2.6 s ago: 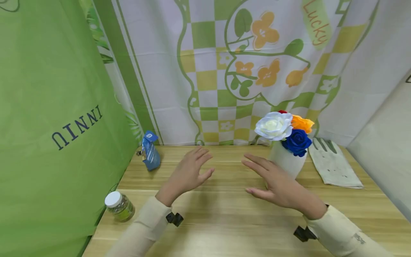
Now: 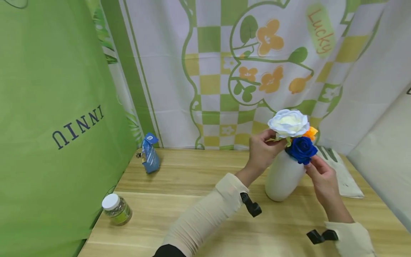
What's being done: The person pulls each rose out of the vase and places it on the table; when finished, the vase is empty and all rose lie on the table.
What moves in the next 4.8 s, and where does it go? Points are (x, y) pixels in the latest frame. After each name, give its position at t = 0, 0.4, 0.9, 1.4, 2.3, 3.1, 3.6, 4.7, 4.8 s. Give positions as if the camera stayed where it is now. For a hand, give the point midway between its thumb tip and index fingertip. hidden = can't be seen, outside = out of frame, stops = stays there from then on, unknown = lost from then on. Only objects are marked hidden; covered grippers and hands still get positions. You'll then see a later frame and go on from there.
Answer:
white rose: (289, 124) (292, 123) (292, 121) (292, 107) (304, 92) (305, 65) (293, 44) (297, 18) (288, 29)
left hand: (286, 138) (289, 137) (288, 136) (288, 126) (299, 112) (299, 89) (293, 71) (291, 50) (286, 58)

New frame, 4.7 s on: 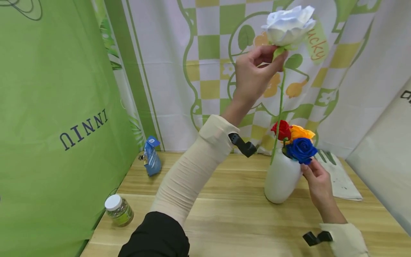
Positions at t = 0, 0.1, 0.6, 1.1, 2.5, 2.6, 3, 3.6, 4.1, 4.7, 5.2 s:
white rose: (288, 28) (281, 38) (256, 72) (247, 98) (250, 146) (249, 148) (251, 152) (249, 156) (247, 156) (251, 157) (244, 155)
left hand: (284, 57) (280, 64) (260, 87) (252, 111) (247, 159) (247, 160) (248, 165) (245, 170) (243, 171) stops

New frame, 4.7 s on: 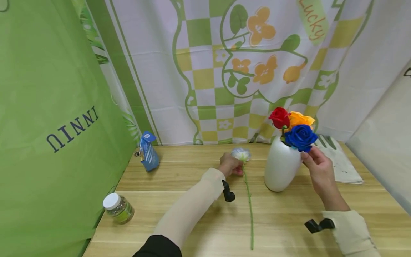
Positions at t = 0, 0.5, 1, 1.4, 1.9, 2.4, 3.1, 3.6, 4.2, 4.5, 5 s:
red rose: (279, 117) (279, 117) (279, 117) (279, 117) (279, 117) (280, 116) (282, 114) (283, 110) (285, 107) stops
orange rose: (301, 119) (301, 119) (301, 119) (301, 119) (301, 119) (301, 119) (301, 119) (302, 116) (306, 113) (308, 112) (309, 110)
left hand: (243, 163) (240, 165) (247, 155) (271, 134) (280, 131) (284, 130) (285, 128) (285, 125) (288, 122) stops

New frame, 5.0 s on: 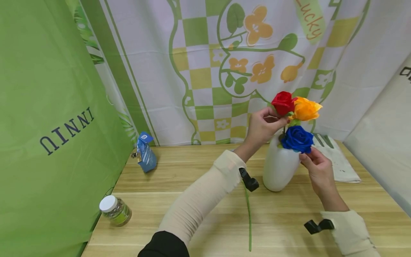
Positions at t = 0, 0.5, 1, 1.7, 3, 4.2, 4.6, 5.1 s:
red rose: (283, 104) (283, 97) (282, 90) (290, 87) (287, 71) (293, 77) (302, 89) (300, 82)
orange rose: (307, 109) (307, 106) (303, 99) (311, 97) (311, 80) (312, 75) (294, 77) (283, 81)
left hand: (286, 120) (286, 115) (286, 110) (292, 106) (291, 93) (294, 97) (296, 105) (295, 100)

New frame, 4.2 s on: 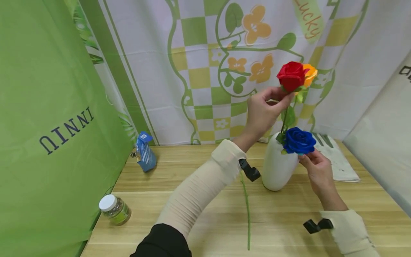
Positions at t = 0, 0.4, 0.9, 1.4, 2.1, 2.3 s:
red rose: (292, 76) (300, 88) (298, 81) (282, 55) (281, 9) (277, 4)
orange rose: (310, 74) (292, 77) (280, 80) (277, 95) stops
left hand: (293, 96) (294, 105) (293, 99) (285, 80) (287, 41) (284, 34)

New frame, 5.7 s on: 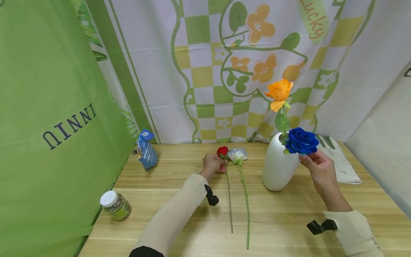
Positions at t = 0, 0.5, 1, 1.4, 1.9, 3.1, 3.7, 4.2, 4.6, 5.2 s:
red rose: (222, 151) (227, 186) stops
orange rose: (279, 92) (279, 92) (279, 92) (279, 92) (284, 91) (287, 94) (288, 90) (298, 83) (301, 78) (287, 46)
left hand: (228, 161) (231, 161) (253, 134) (271, 110) (286, 109) (291, 111) (290, 107) (295, 104) (298, 100) (294, 72)

